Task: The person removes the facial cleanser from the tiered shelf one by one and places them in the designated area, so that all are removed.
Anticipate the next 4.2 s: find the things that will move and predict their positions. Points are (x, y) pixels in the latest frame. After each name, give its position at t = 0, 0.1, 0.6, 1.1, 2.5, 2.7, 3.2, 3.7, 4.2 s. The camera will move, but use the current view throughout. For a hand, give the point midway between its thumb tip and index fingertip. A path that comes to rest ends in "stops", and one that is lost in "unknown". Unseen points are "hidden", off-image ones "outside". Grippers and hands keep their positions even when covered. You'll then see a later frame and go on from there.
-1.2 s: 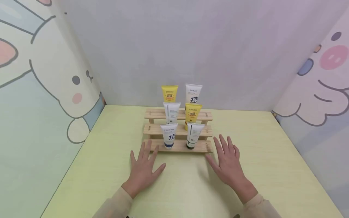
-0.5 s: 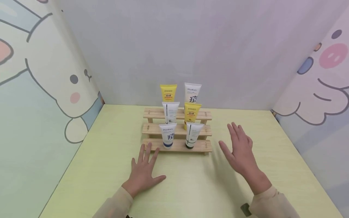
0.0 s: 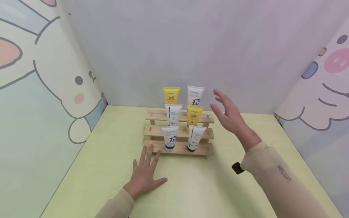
white and blue cleanser tube: (195, 98) (195, 98) (194, 98) (198, 98) (223, 140) (224, 139) (222, 142) stops
right hand: (214, 97) (210, 93) (200, 91) (204, 89) (230, 126) (231, 126) (233, 106) (200, 86) (172, 90)

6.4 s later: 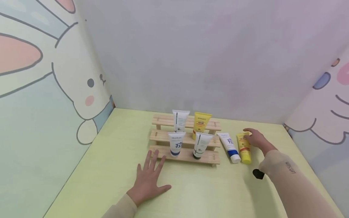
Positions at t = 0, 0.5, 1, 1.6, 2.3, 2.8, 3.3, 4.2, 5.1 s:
yellow cleanser tube: (201, 125) (201, 125) (201, 125) (200, 124) (218, 121) (263, 136) (263, 139) (263, 145) (263, 145)
right hand: (248, 135) (253, 120) (226, 113) (205, 119) (226, 111) (269, 121) unknown

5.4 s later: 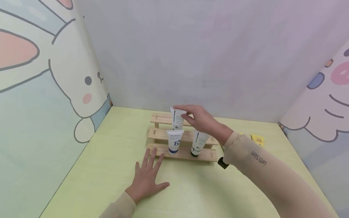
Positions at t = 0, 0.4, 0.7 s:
white and green cleanser tube: (178, 121) (182, 117) (200, 103)
right hand: (177, 113) (184, 105) (203, 91)

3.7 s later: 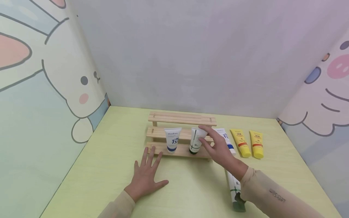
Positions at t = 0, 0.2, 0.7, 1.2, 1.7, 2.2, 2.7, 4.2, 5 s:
white and green cleanser tube: (196, 140) (196, 141) (236, 135) (257, 176) (253, 183) (253, 178) stops
white and blue cleanser tube: (172, 140) (172, 140) (172, 140) (172, 140) (172, 140) (172, 140) (172, 140) (183, 141) (275, 165)
right hand: (200, 134) (201, 134) (241, 123) (253, 156) (249, 167) (258, 166) (242, 138) (186, 133) (275, 149)

